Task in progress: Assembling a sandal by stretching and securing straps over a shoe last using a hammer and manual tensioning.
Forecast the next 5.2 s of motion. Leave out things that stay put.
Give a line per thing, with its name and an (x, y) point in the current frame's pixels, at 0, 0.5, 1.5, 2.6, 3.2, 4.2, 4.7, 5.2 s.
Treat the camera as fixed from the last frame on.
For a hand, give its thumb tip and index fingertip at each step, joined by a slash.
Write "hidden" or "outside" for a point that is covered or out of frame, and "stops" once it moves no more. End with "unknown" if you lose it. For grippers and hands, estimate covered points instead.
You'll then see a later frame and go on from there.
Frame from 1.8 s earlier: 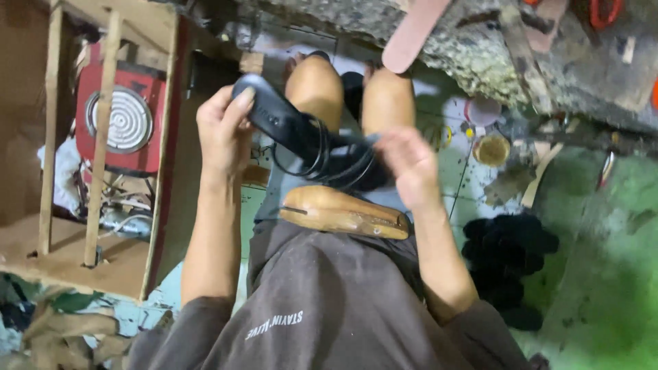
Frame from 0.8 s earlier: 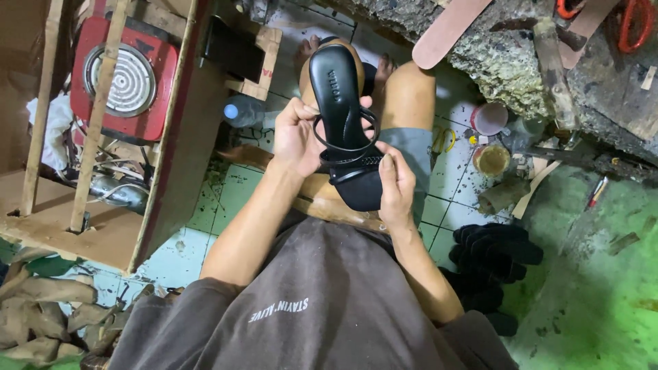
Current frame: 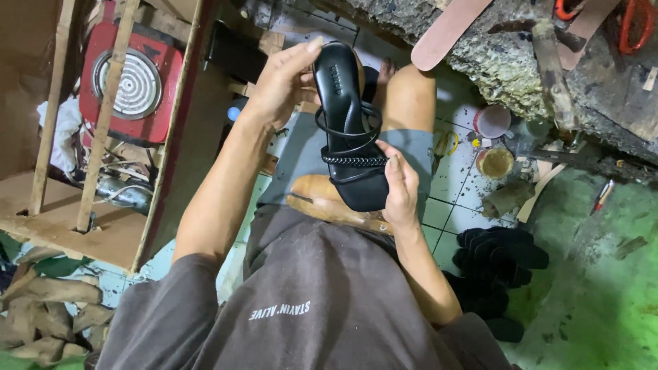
black strappy sandal: (350, 128) (333, 59) (347, 81) (351, 82) (332, 95) (357, 107) (373, 80) (385, 70)
left hand: (320, 46)/(329, 62) (325, 128)/(321, 89) (352, 164)/(352, 131) (361, 147)/(359, 120) (355, 144)/(351, 130) (348, 127)/(354, 126) (364, 109)/(362, 100) (377, 95)/(376, 87)
right hand: (393, 158)/(379, 141) (406, 146)/(379, 145) (370, 167)/(372, 151) (375, 163)/(370, 152) (359, 182)/(359, 174) (373, 170)/(371, 161) (383, 134)/(383, 126) (395, 131)/(390, 123)

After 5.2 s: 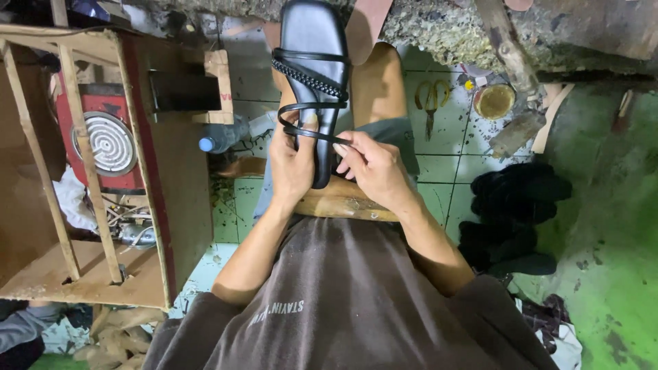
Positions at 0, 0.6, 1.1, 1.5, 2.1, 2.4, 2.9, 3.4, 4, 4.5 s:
black strappy sandal: (311, 90) (331, 100) (325, 94) (320, 92) (320, 91) (323, 86) (296, 79) (317, 84) (298, 73) (301, 85)
left hand: (311, 118)/(309, 108) (328, 131)/(326, 124) (312, 121)/(317, 118) (300, 122)/(305, 115) (319, 127)/(312, 104) (334, 143)/(312, 106) (323, 137)/(293, 104) (327, 142)/(303, 111) (327, 133)/(296, 97) (326, 133)/(302, 104)
right hand: (342, 147)/(334, 141) (366, 133)/(365, 127) (354, 136)/(355, 135) (352, 139)/(350, 140) (345, 142)/(344, 146) (351, 138)/(350, 140) (348, 138)/(345, 131) (349, 135)/(350, 135) (341, 134)/(345, 120) (339, 136)/(341, 124)

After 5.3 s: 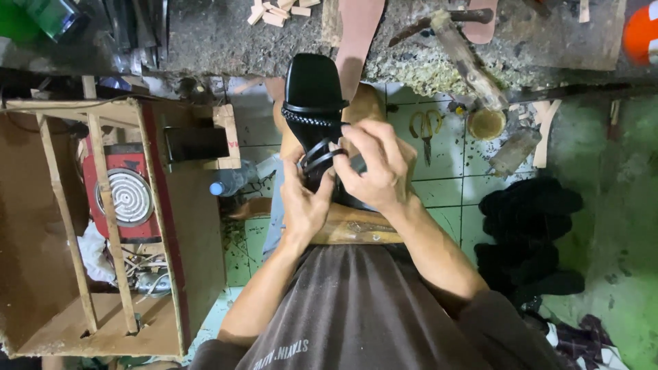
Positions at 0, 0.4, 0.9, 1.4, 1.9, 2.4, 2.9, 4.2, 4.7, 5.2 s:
black strappy sandal: (314, 121) (316, 113) (293, 117) (305, 120) (281, 107) (290, 102) (140, 103) hidden hidden hidden
left hand: (332, 173)/(307, 147) (332, 167)/(313, 146) (276, 143)/(308, 148) (282, 143)/(332, 132) (309, 152)/(281, 128) (314, 184)/(306, 168) (218, 192)/(209, 176) (303, 149)/(305, 147) (285, 151)/(289, 151) (274, 146)/(277, 145)
right hand: (344, 140)/(342, 130) (325, 151)/(328, 132) (307, 198)/(314, 193) (297, 206)/(302, 209) (327, 181)/(325, 172) (326, 179)/(322, 169) (343, 177)/(340, 171) unknown

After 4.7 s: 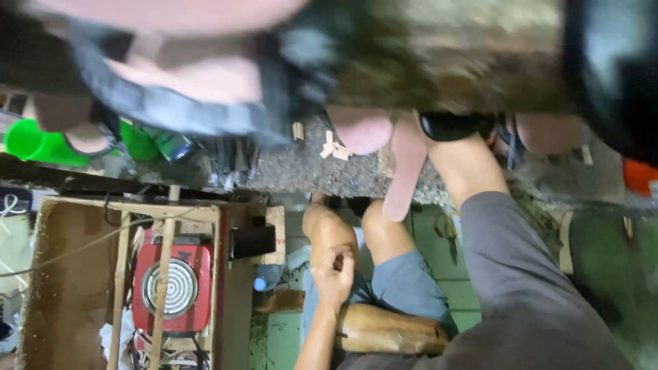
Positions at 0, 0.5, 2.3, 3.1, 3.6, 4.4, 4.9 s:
wooden shoe last: (391, 332) (391, 332) (391, 332) (362, 299) (363, 271) (363, 263) (373, 286)
black-edged sandal sole: hidden hidden (358, 282) (305, 263) (349, 305) (362, 294) (383, 325)
left hand: (345, 253)/(349, 253) (336, 248)/(339, 248) (344, 293)/(364, 265) (329, 284)/(324, 276) (298, 302)/(305, 286) (324, 293)/(303, 275) (390, 334)/(384, 269)

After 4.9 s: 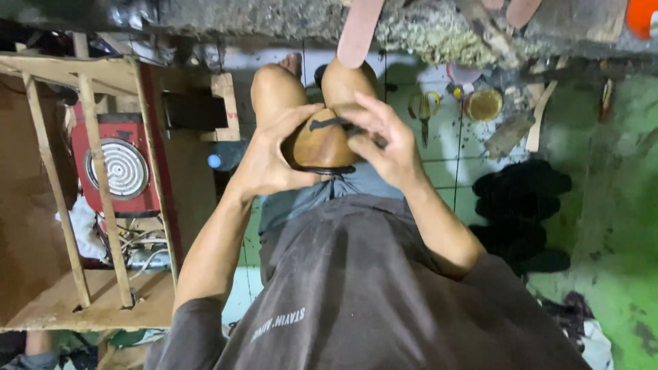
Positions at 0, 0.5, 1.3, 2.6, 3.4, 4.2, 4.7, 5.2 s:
wooden shoe last: (322, 144) (313, 130) (336, 118) (310, 174) (355, 175) (357, 173) (358, 174) (365, 174)
black-edged sandal sole: (324, 171) (308, 197) (311, 130) hidden hidden hidden hidden hidden
pink insole cutout: (522, 11) (522, 11) (522, 11) (522, 11) outside outside outside outside
left hand: (332, 180)/(324, 108) (326, 156)/(302, 103) (317, 161)/(265, 123) (295, 155)/(317, 124) (359, 146)/(332, 135) (358, 131)/(335, 118) (358, 125)/(328, 103) (378, 96)/(374, 78)
right hand: (350, 140)/(361, 97) (348, 149)/(335, 145) (395, 162)/(380, 147) (354, 247)/(351, 203) outside outside outside outside

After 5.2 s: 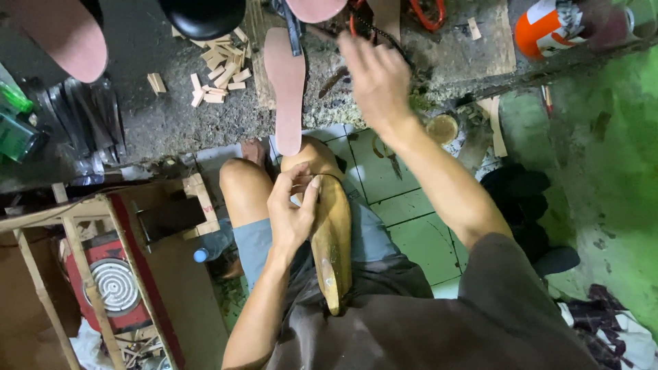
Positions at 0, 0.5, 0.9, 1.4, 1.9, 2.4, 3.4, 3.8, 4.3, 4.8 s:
wooden shoe last: (331, 242) (329, 240) (329, 240) (329, 240) (329, 240) (329, 240) (333, 248) (345, 251) (344, 256) (334, 267)
black-edged sandal sole: hidden hidden hidden hidden hidden hidden (306, 243) (317, 245) (315, 254) (303, 261)
thin black strap: hidden hidden hidden (347, 146) (307, 210) (322, 205) (322, 224) (333, 226) (334, 234) (325, 252)
pink insole cutout: (327, 36) (323, 69) (339, 73) (365, 92) stops
left hand: (315, 181)/(307, 166) (322, 120)/(314, 95) (331, 58)/(319, 36) (338, 168)/(333, 119) (290, 207)/(287, 198) (298, 209)/(299, 211) (283, 225)/(291, 223) (287, 232)/(294, 232) (292, 230)/(299, 229) (292, 241)/(295, 236)
right hand: (360, 68)/(341, 37) (334, 14)/(327, 2) (342, 60)/(338, 54) (373, 173)/(373, 165) (336, 217)/(333, 215) (351, 200)/(352, 200) (348, 208)/(336, 204) (368, 204)/(358, 199) (363, 210)/(355, 209) (341, 225)/(335, 225)

